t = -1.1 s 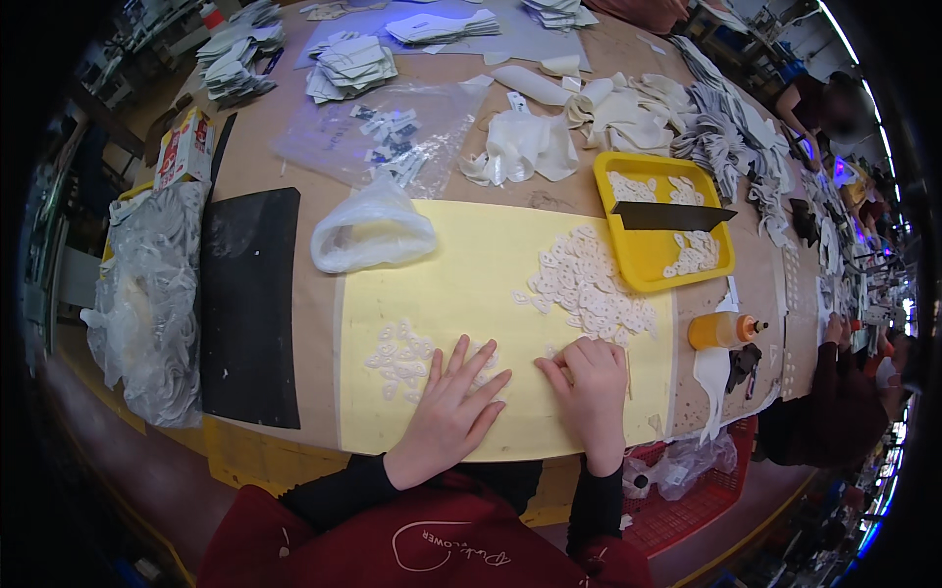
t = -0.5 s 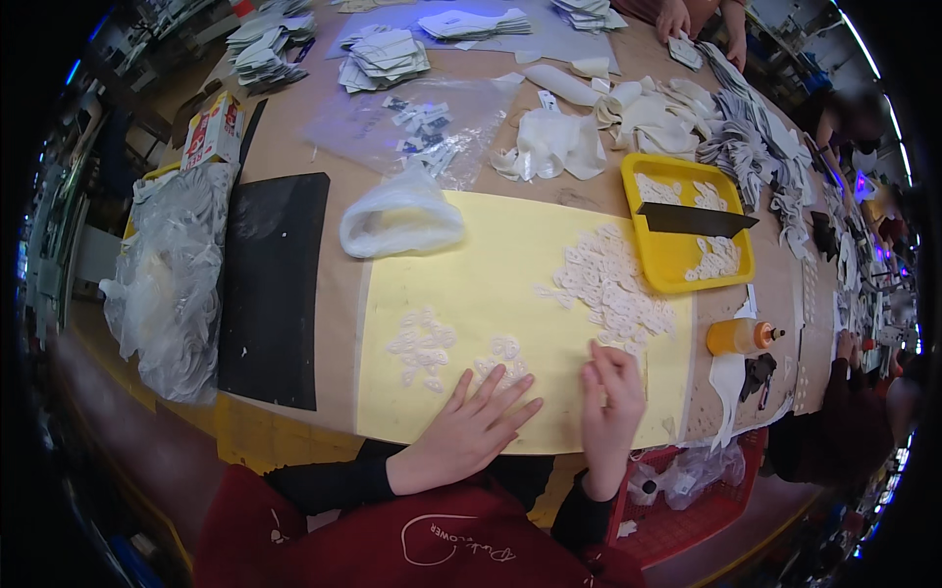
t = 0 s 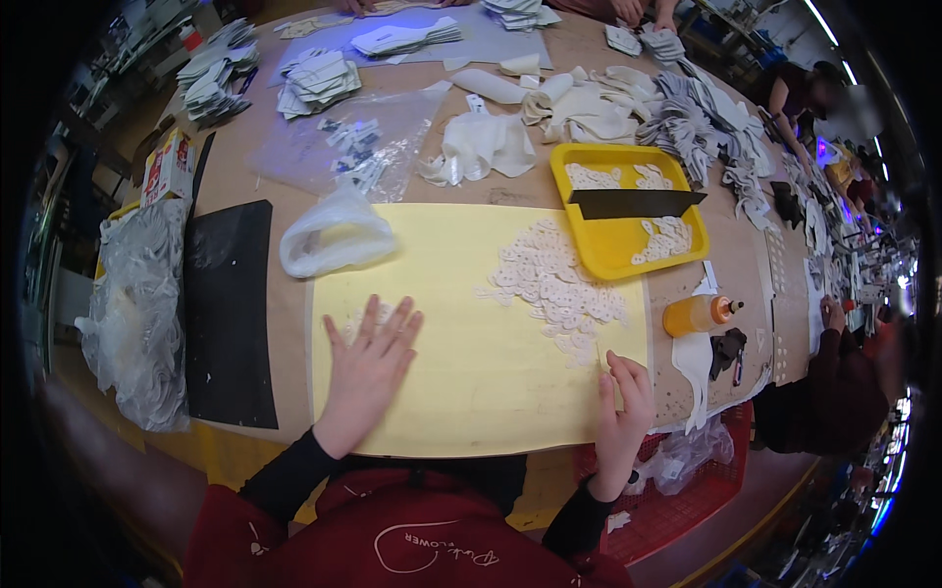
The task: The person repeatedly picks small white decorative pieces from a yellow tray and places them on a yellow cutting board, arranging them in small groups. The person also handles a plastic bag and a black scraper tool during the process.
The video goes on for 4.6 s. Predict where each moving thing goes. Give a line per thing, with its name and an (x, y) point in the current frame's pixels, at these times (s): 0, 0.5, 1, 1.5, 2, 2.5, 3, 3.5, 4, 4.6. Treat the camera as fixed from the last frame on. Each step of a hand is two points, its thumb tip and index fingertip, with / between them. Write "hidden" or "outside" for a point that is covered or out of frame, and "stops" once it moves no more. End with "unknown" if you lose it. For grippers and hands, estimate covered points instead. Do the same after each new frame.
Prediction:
small white oval piece: hidden hidden hidden hidden (467, 392) (470, 398) (468, 400) (468, 400) (471, 402) (473, 371)
small white oval piece: hidden hidden hidden hidden (493, 356) (493, 356) (469, 371) (463, 374) (456, 378) (456, 378)
left hand: (405, 356)/(415, 314) (457, 393)/(468, 351) (473, 406)/(484, 362) (454, 404)/(471, 384) (458, 402)/(461, 384) (454, 406)/(463, 395) (451, 404)/(462, 388) (456, 403)/(468, 376) (453, 409)/(459, 395) (460, 407)/(455, 391)
right hand: (604, 377)/(611, 354) (504, 349)/(518, 297) (520, 409)/(518, 369) (489, 365)/(488, 343) (517, 352)/(519, 327) (491, 402)/(486, 388) (498, 379)/(496, 368) (511, 374)/(512, 358) (488, 409)/(484, 396) (372, 450)/(355, 418)

